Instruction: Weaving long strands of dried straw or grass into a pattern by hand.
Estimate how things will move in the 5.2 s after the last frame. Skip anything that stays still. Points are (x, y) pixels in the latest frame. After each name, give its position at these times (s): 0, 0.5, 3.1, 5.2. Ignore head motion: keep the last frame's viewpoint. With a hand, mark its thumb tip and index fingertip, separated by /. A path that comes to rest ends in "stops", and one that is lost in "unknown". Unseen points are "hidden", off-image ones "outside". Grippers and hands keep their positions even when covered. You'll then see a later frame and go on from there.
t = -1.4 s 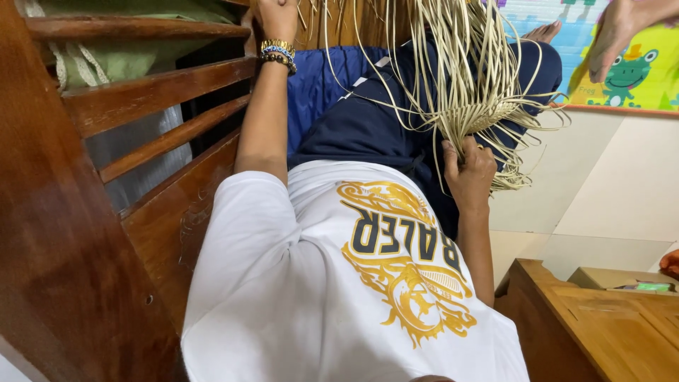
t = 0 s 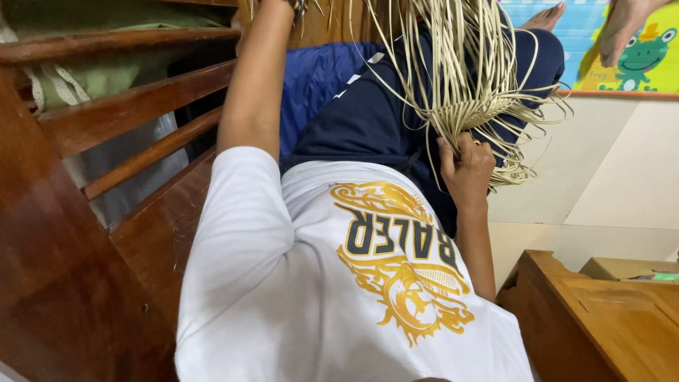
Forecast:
partly woven straw piece: (468, 111) (470, 109) (496, 126) (496, 126)
right hand: (440, 136)/(454, 156) (441, 135)/(455, 154) (462, 173)/(466, 160) (573, 198)/(571, 198)

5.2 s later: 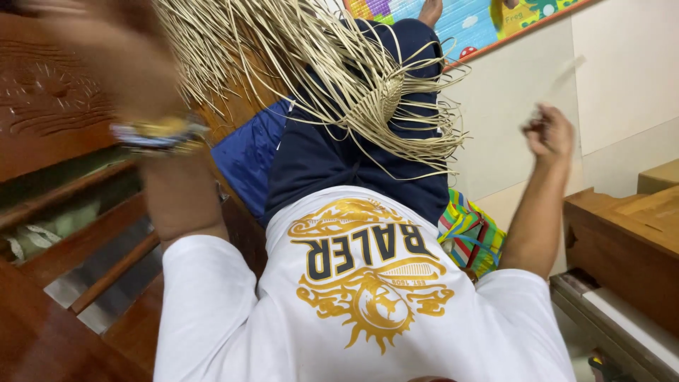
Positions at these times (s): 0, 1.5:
right hand: (546, 105)/(544, 106) (528, 137)/(532, 145)

